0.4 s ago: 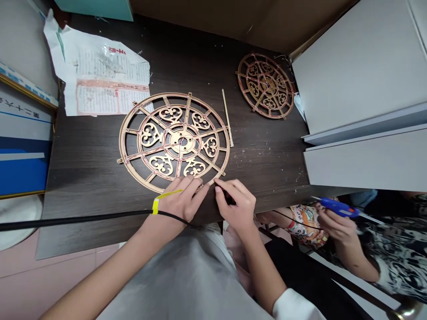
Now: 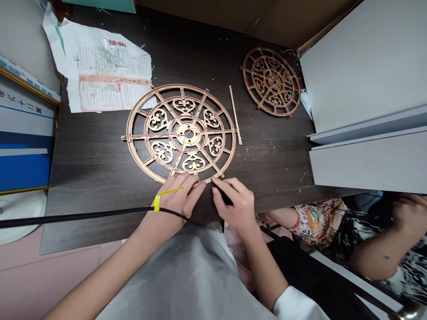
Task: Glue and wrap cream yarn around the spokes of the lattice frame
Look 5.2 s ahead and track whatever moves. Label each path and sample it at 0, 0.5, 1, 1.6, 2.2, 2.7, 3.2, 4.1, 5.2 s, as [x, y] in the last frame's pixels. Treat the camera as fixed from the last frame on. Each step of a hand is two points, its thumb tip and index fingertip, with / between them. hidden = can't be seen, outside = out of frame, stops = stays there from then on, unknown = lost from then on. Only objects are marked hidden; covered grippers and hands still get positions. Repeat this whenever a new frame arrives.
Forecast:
large gold lattice frame: [187, 135] [188, 133] [187, 135] [187, 137] [203, 27] hidden hidden hidden hidden
right hand: [217, 190]/[212, 179] [217, 188]/[211, 181] [214, 188]/[211, 181] [241, 180]/[241, 171] [253, 80]/[233, 78] outside unknown

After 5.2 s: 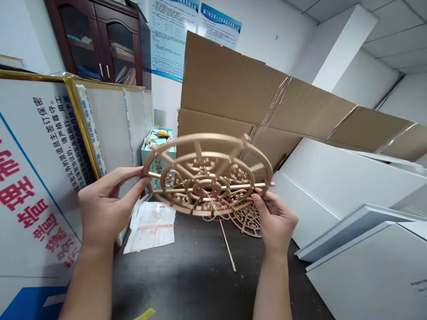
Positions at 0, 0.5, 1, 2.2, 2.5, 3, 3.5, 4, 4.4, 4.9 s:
large gold lattice frame: [207, 180] [195, 186] [193, 190] [205, 203] [189, 270] [183, 276] [181, 269] stops
blue hot glue gun: hidden hidden hidden [302, 312] [302, 312] [302, 312] [310, 314] [296, 312] [247, 319] [234, 318]
left hand: [150, 178]/[147, 167] [146, 175]/[140, 166] [147, 176]/[141, 167] [164, 198]/[164, 193] [144, 266]/[148, 259] outside outside outside outside outside
right hand: [254, 196]/[256, 190] [241, 196]/[241, 190] [237, 197]/[236, 193] [241, 207]/[248, 205] [238, 284]/[234, 280] outside/[212, 314] outside [288, 319]/outside outside outside/[241, 319]

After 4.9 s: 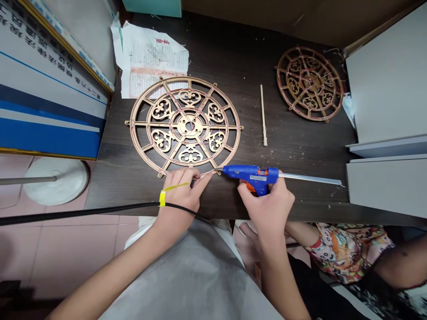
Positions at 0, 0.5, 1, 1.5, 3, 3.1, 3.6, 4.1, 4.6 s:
blue hot glue gun: [254, 176] [253, 174] [249, 177] [248, 177] [249, 182] [249, 182] [248, 184] stops
left hand: [197, 181]/[211, 173] [198, 181]/[211, 173] [196, 182]/[209, 175] [196, 184]/[207, 176] [199, 187]/[208, 177] stops
right hand: [246, 181]/[258, 178] [245, 181]/[258, 178] [243, 183]/[254, 178] [243, 184]/[255, 179] [242, 187]/[254, 184] [242, 187]/[254, 184] [242, 189]/[253, 185] [243, 190]/[253, 188] [243, 190]/[254, 188]

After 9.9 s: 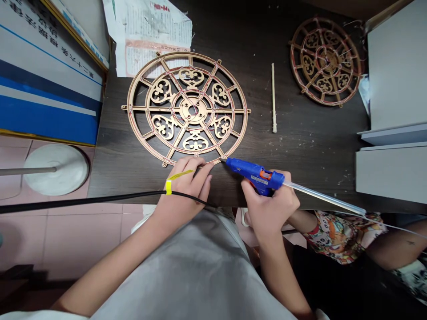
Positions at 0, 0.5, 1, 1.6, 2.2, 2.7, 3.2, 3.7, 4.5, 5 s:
large gold lattice frame: [191, 110] [192, 110] [191, 110] [192, 110] [191, 109] [190, 105] [188, 98] stops
blue hot glue gun: [258, 174] [259, 177] [261, 172] [261, 172] [288, 175] [320, 152] [316, 155] stops
left hand: [208, 178]/[215, 163] [208, 177]/[215, 163] [209, 178]/[215, 163] [208, 178]/[215, 163] [208, 178]/[215, 163] [206, 175]/[213, 162] [202, 168]/[207, 156] stops
right hand: [251, 178]/[261, 177] [250, 179]/[262, 177] [252, 175]/[265, 174] [251, 176]/[264, 175] [266, 172]/[284, 177] [304, 152]/[317, 161] [287, 154]/[284, 147] [230, 162]/[218, 150] stops

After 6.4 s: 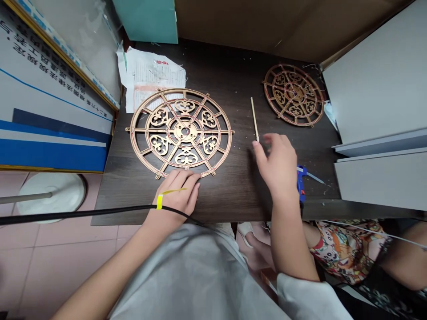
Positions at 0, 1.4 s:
thin wooden stick: [255, 120] [261, 168]
right hand: [255, 145]/[260, 143] [253, 163]/[243, 171]

